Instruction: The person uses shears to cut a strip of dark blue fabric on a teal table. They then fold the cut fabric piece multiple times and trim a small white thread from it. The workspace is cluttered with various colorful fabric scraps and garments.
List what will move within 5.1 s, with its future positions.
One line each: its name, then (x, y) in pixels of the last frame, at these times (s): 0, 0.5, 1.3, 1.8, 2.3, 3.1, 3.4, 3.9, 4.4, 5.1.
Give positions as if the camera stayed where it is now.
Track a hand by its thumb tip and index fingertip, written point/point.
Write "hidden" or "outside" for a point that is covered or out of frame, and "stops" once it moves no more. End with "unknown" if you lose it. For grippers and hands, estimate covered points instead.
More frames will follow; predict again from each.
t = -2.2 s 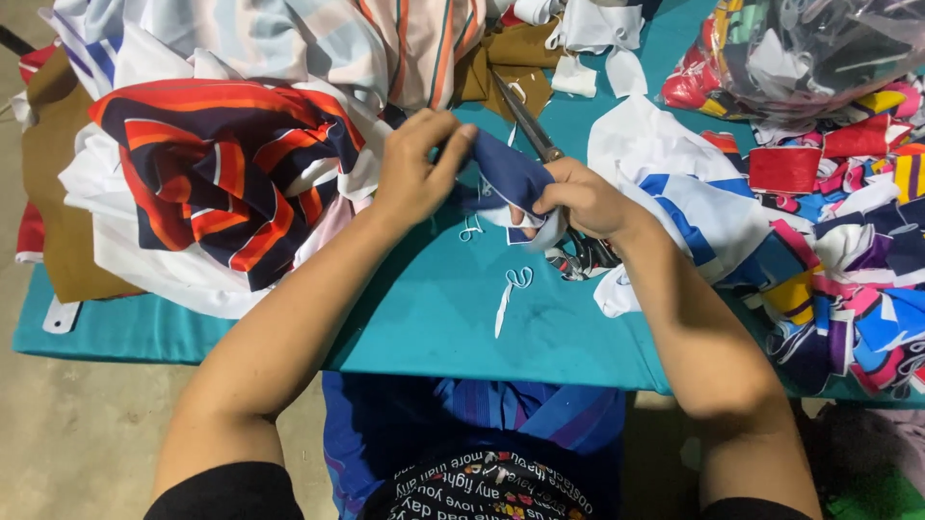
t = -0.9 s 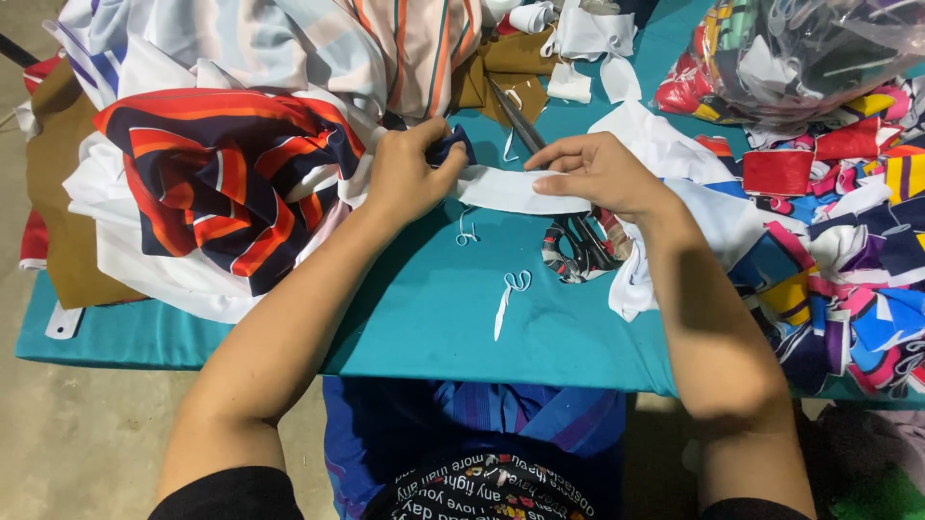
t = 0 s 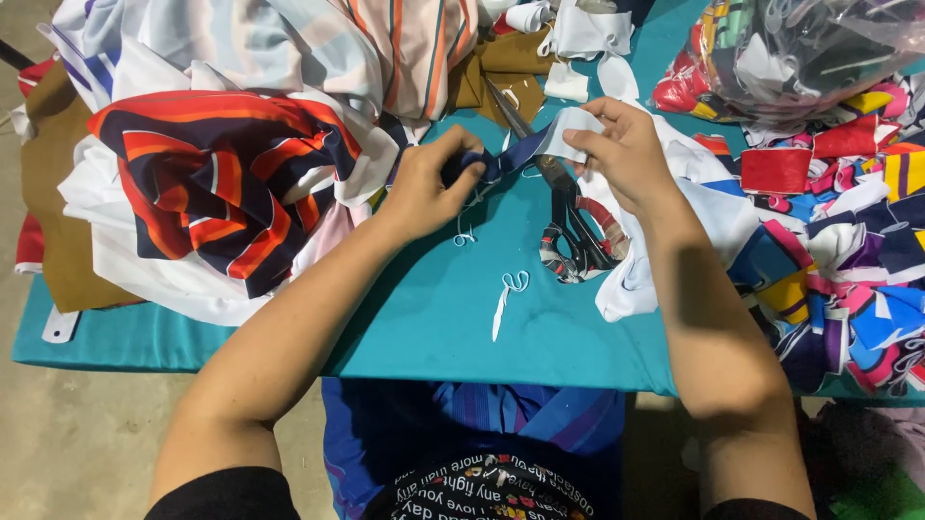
dark blue fabric strip with white backing: (509, 159) (491, 193) (489, 178) (492, 186) (483, 174) (528, 223) (550, 175) (567, 150) (572, 166) (578, 181)
left hand: (478, 164)/(479, 159) (489, 189)/(498, 184) (485, 164)/(480, 160) (500, 185)/(492, 168) (490, 164)/(475, 168) (509, 223)/(505, 232) (490, 205)/(491, 200) (429, 157)/(401, 158) (441, 195)/(440, 176) (447, 215)/(437, 219)
right hand: (565, 130)/(569, 120) (513, 167)/(508, 152) (513, 165)/(504, 156) (511, 157)/(506, 156) (491, 167)/(490, 162) (581, 206)/(566, 200) (672, 124)/(669, 111) (708, 128)/(722, 118) (710, 131)/(705, 123) (739, 131)/(744, 123)

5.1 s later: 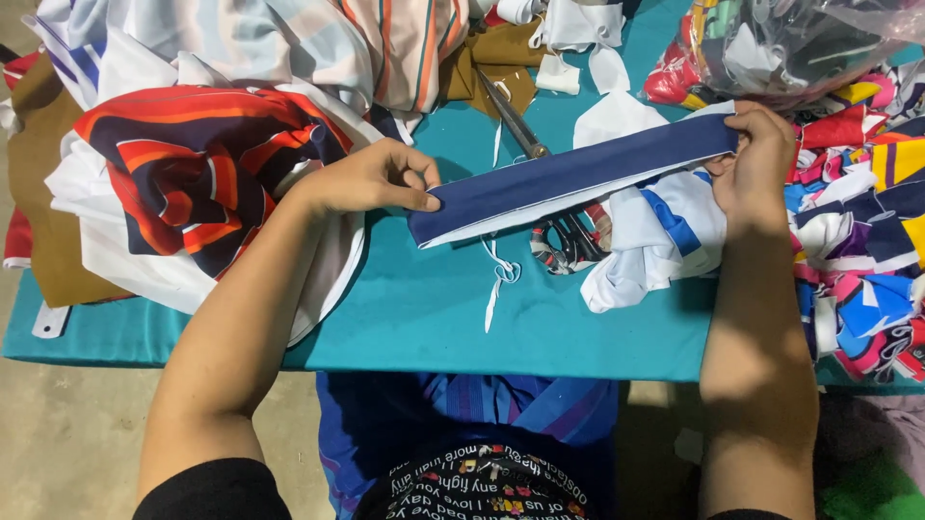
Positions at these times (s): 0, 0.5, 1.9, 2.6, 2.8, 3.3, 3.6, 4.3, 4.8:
dark blue fabric strip with white backing: (572, 173) (573, 183) (574, 172) (567, 167) (569, 165) (575, 165) (568, 169) (509, 177) (556, 176)
left hand: (441, 207)/(432, 212) (464, 215)/(453, 193) (443, 179)/(452, 167) (452, 231)/(454, 178) (449, 212)/(447, 188) (443, 215)/(443, 212) (440, 199)/(433, 173) (427, 208)/(431, 178) (424, 207)/(439, 179)
right hand: (732, 124)/(736, 116) (720, 124)/(703, 110) (728, 126)/(722, 124) (702, 113)/(696, 113) (703, 113)/(696, 115) (721, 112)/(705, 115) (722, 109)/(711, 106) (550, 112)/(534, 111) (682, 95)/(674, 92)

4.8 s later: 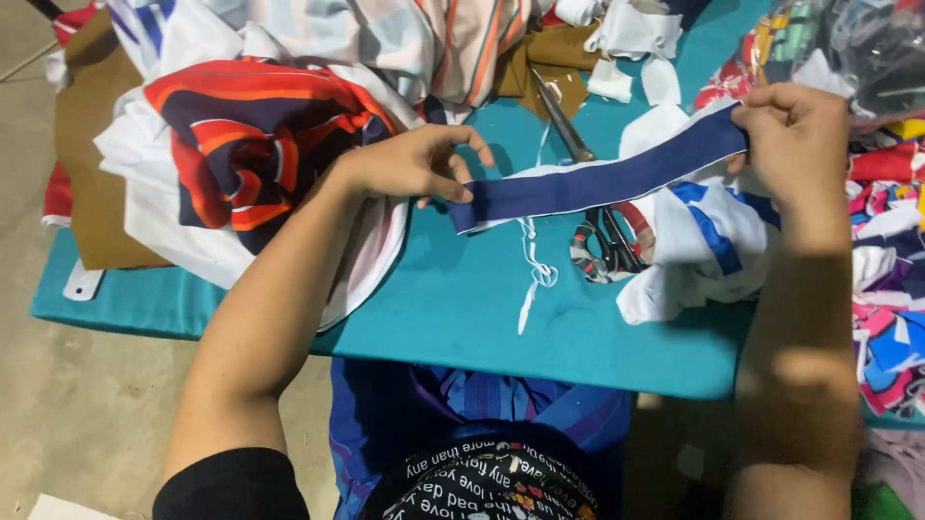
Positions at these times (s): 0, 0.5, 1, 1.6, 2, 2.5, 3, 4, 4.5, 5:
dark blue fabric strip with white backing: (604, 181) (617, 171) (619, 164) (632, 164) (602, 172) (577, 177) (543, 193) (508, 207) stops
large shears with wrapped handles: (584, 159) (584, 159) (584, 159) (584, 159) (584, 159) (584, 159) (584, 159) (591, 174) (648, 130) (692, 171)
left hand: (470, 199)/(487, 173) (481, 184)/(486, 172) (478, 190)/(481, 174) (483, 214)/(485, 201) (490, 209)/(485, 205) (480, 171)/(478, 170) (480, 212)/(481, 201) (503, 210)/(480, 228) (503, 207)/(469, 209) (504, 208)/(501, 218)
right hand: (739, 111)/(731, 107) (775, 117)/(762, 126) (780, 122)/(767, 129) (780, 124)/(766, 131) (726, 114)/(724, 115) (489, 197)/(483, 191) (606, 152)/(623, 138) (600, 139)/(604, 142) (627, 126)/(648, 103) (681, 179)/(689, 160)

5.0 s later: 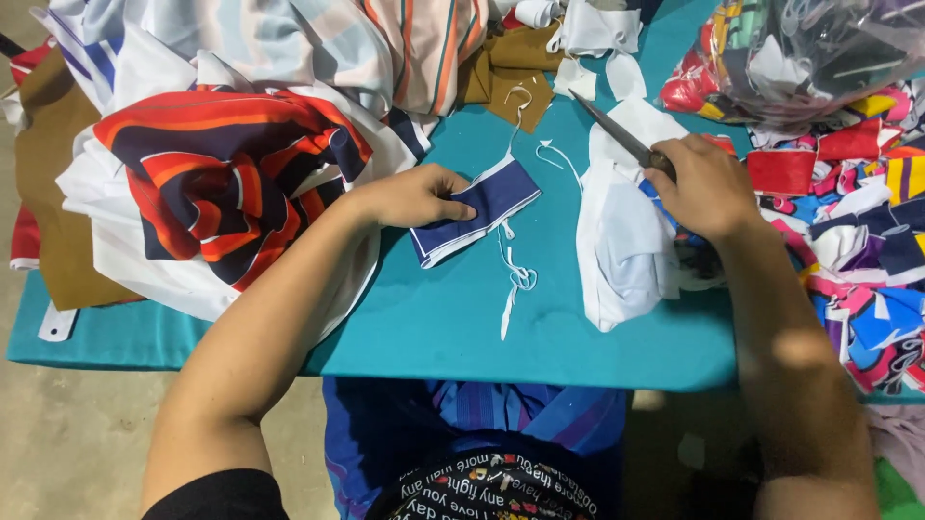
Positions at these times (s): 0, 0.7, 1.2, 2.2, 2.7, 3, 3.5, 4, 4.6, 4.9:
dark blue fabric strip with white backing: (480, 211) (473, 245) (494, 241) (485, 285) (494, 273) (497, 241) (496, 216) (494, 236) (486, 219) (483, 214)
large shears with wrapped handles: (658, 163) (674, 177) stops
thin white fabric trimming: (516, 126) (516, 126) (516, 126) (516, 126) (516, 110) (532, 81) (533, 64) stops
left hand: (475, 214)/(474, 223) (485, 244)/(527, 229) (491, 243)/(525, 233) (463, 288)/(484, 286) (474, 259)/(498, 255) (487, 227)/(507, 216) (495, 196)/(515, 189) (485, 218)/(518, 199) (479, 197)/(507, 181) (479, 190)/(504, 175)
right hand: (649, 171)/(656, 152) (513, 243)/(498, 208) (519, 232)/(512, 220) (558, 100)/(559, 103) (515, 148)/(507, 146) (559, 52)/(550, 58) (504, 210)/(487, 201) (522, 250)/(515, 230) (517, 235)/(530, 209) (508, 236)/(519, 190)

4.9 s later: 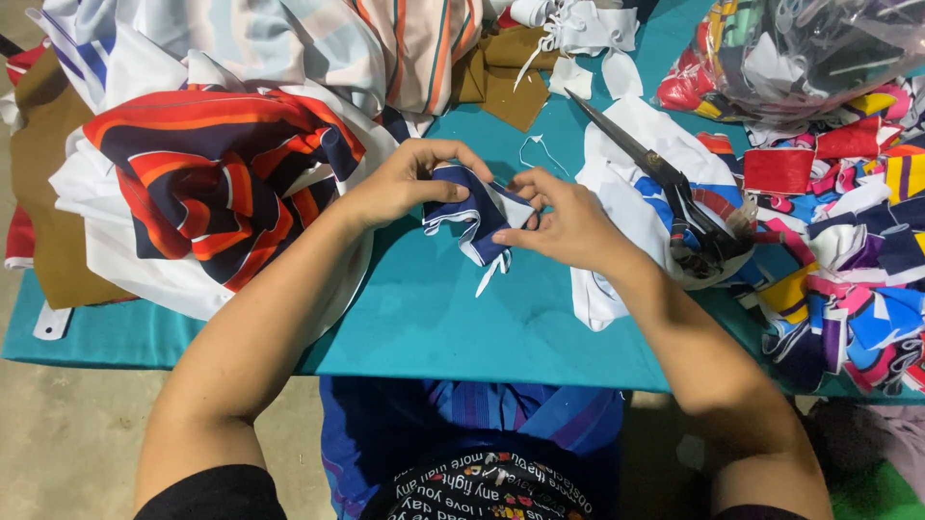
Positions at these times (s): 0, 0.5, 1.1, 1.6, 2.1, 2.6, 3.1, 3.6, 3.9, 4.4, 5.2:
dark blue fabric strip with white backing: (477, 214) (493, 196) (508, 207) (510, 205) (507, 204) (508, 190) (535, 205) (513, 188) (498, 188) (491, 199) (496, 199)
left hand: (471, 189)/(497, 174) (465, 185)/(489, 164) (454, 173)/(429, 211) (460, 210)/(451, 203) (452, 209)/(452, 205) (468, 182)/(472, 182) (543, 187)/(566, 187) (359, 77)/(352, 62) (359, 95)/(383, 103) (356, 90)/(376, 96) (355, 91)/(373, 96)
right hand: (502, 235)/(513, 189) (542, 196)/(535, 183) (572, 190)/(549, 176) (573, 187)/(547, 173) (574, 189)/(548, 178) (559, 196)/(539, 168) (536, 239)/(526, 217) (581, 236)/(549, 218) (586, 272)/(558, 227) (613, 281)/(613, 254) (640, 278)/(637, 266)

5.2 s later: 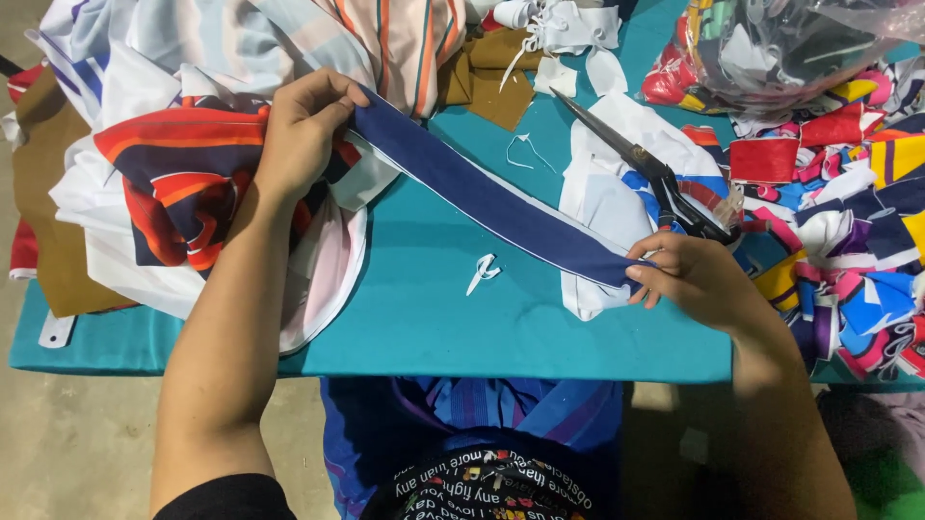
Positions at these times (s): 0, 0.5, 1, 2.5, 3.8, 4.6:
dark blue fabric strip with white backing: (488, 201) (519, 197) (551, 185) (528, 185) stops
left hand: (347, 100)/(364, 104) (349, 109)/(365, 112) (352, 124)/(359, 117) (372, 135)/(390, 139) (378, 131)/(387, 127) (375, 135)/(394, 134)
right hand: (633, 274)/(631, 263) (678, 287)/(677, 276) (740, 247)/(743, 242) (661, 223)/(667, 211) (653, 230)/(659, 215) (653, 232)/(663, 224)

